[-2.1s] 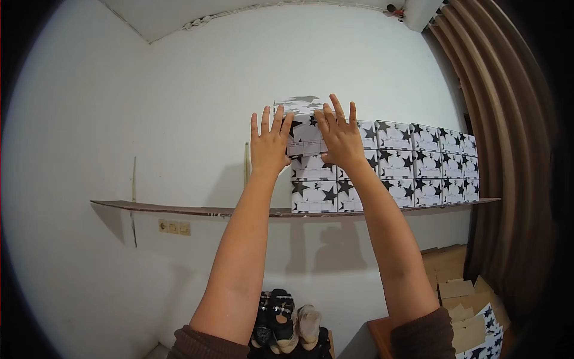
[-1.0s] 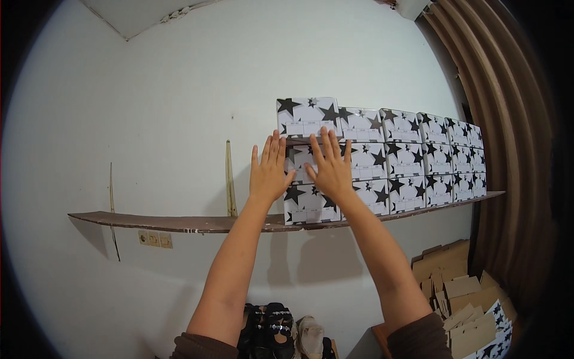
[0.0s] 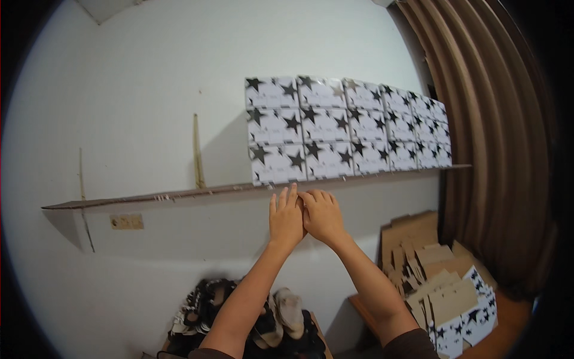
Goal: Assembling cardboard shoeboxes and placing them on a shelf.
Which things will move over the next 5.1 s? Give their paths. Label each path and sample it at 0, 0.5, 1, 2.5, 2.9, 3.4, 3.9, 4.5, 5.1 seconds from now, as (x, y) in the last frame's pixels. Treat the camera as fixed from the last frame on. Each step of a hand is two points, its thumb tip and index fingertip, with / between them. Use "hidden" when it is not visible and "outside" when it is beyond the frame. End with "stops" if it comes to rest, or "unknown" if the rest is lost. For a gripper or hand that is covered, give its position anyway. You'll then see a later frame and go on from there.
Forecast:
foldable star-patterned cardboard shoebox: (463, 309) (463, 309) (463, 309) (491, 322) hidden hidden hidden hidden hidden
left hand: (301, 212)/(299, 194) outside/(386, 355) outside (484, 331)/(484, 333) unknown
right hand: (305, 208)/(301, 193) (391, 356)/(391, 357) outside unknown

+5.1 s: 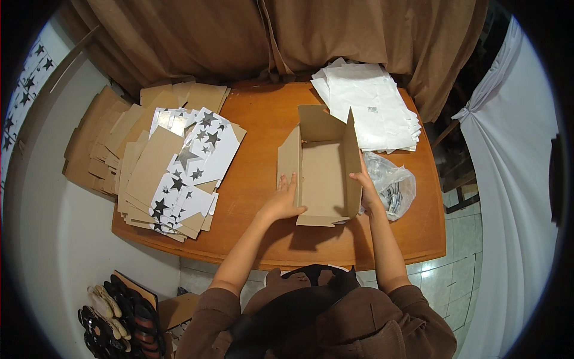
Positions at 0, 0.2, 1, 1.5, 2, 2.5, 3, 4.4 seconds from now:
left hand: (307, 210)/(295, 173) (326, 223)/(312, 177) (312, 145)/(311, 116) (307, 153)/(310, 129) (302, 203)/(313, 192) (321, 237)/(323, 223) (320, 186)/(311, 187) (323, 187)/(318, 190)
right hand: (352, 175)/(356, 148) (351, 173)/(357, 149) (338, 177)/(348, 151) (323, 184)/(336, 160) (325, 180)/(335, 156) (322, 181)/(336, 158) (325, 176)/(339, 155) (331, 167)/(335, 161)

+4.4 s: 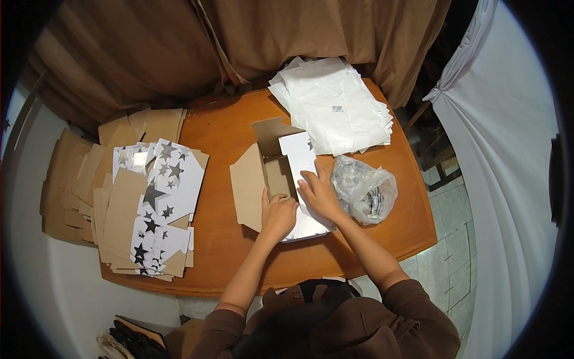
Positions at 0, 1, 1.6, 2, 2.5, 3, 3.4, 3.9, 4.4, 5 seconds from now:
left hand: (296, 204)/(293, 207) (263, 135)/(259, 117) (274, 163)/(284, 157) (273, 168)/(281, 163) (271, 168)/(275, 162) (277, 172)/(278, 170) (233, 169)/(220, 151) (296, 197)/(282, 175) (285, 193)/(279, 174) (275, 188)/(262, 178)
right hand: (302, 182)/(304, 174) (307, 168)/(305, 159) (290, 184)/(296, 158) (294, 186)/(296, 158) (295, 184)/(296, 158) (291, 184)/(292, 161) (301, 175)/(294, 161) (305, 172)/(301, 157) (307, 172)/(306, 156) (309, 172)/(307, 161)

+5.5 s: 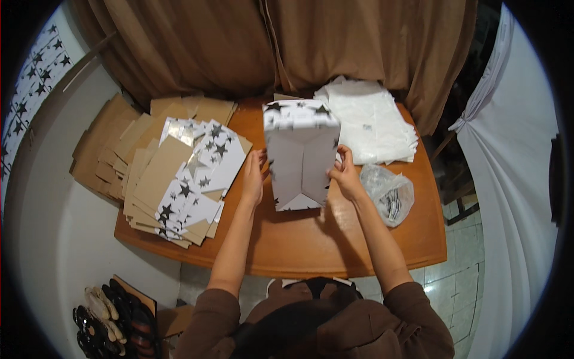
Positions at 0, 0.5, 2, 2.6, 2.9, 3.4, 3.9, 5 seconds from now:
foldable star-patterned cardboard shoebox: (300, 157) (290, 193) (300, 200) (307, 198) (310, 201) (308, 203) (308, 195) (302, 197)
left hand: (254, 153)/(266, 152) (289, 234)/(286, 215) (260, 207)/(253, 195) (252, 204)/(259, 200) (253, 212)/(256, 203) (259, 218)/(261, 210) (263, 230)/(253, 235) (249, 243)/(256, 236)
right hand: (327, 173)/(336, 145) (342, 194)/(334, 194) (322, 185)/(318, 167) (272, 238)/(266, 216) (281, 240)/(271, 221) (308, 236)/(292, 224) (261, 203)/(257, 202) (309, 266)/(301, 254)

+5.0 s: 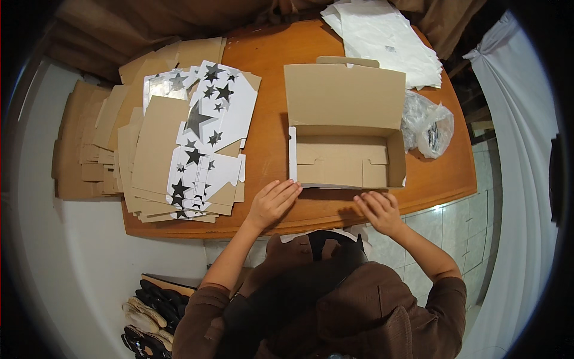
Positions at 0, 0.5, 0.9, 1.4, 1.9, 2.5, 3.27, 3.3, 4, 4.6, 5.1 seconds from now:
left hand: (292, 199)/(299, 189) (291, 192)/(298, 182) (290, 189)/(297, 184) (292, 192)/(297, 181) (296, 190)/(285, 200) (293, 187)/(287, 195) (338, 190)/(324, 181) (354, 193)/(344, 181) (391, 184)/(387, 182) (394, 182)/(385, 175) (283, 191)/(272, 188)
right hand: (365, 212)/(356, 200) (394, 196)/(391, 183) (393, 190)/(389, 183) (396, 190)/(395, 181) (383, 169)/(380, 157) (289, 135)/(290, 135) (387, 143)/(375, 135) (398, 146)/(387, 138) (394, 156)/(385, 158) (393, 151)/(382, 154) (375, 183)/(366, 179)

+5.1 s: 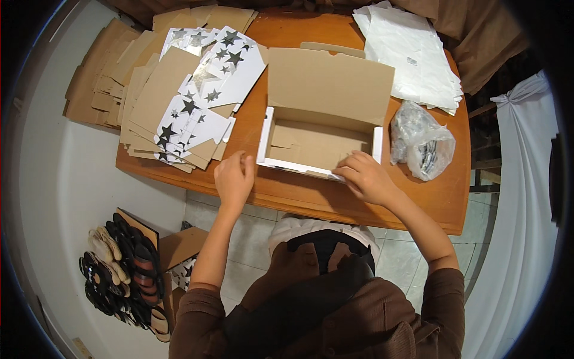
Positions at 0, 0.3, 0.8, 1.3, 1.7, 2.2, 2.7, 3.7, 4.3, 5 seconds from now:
foldable star-patterned cardboard shoebox: (325, 119) (325, 121) (326, 122) (325, 120) (318, 107) stops
white tissue paper sheet: (409, 58) (409, 58) (409, 58) (409, 58) (409, 58) (409, 58) (396, 64) (420, 64) (420, 104) (363, 59)
left hand: (255, 159)/(247, 154) (268, 153)/(260, 160) (271, 158)/(261, 161) (292, 170)/(292, 134) (299, 151)/(301, 131) (414, 110)/(418, 100) (407, 97)/(396, 82) (422, 92)/(420, 88) (420, 144)/(421, 138) (286, 35)/(288, 29)
right hand: (347, 181)/(339, 173) (283, 172)/(280, 165) (289, 176)/(281, 166) (313, 175)/(310, 162) (311, 160)/(311, 143) (421, 110)/(418, 106) (408, 76)/(405, 64) (441, 106)/(432, 104) (428, 88)/(435, 75) (431, 75)/(463, 72)

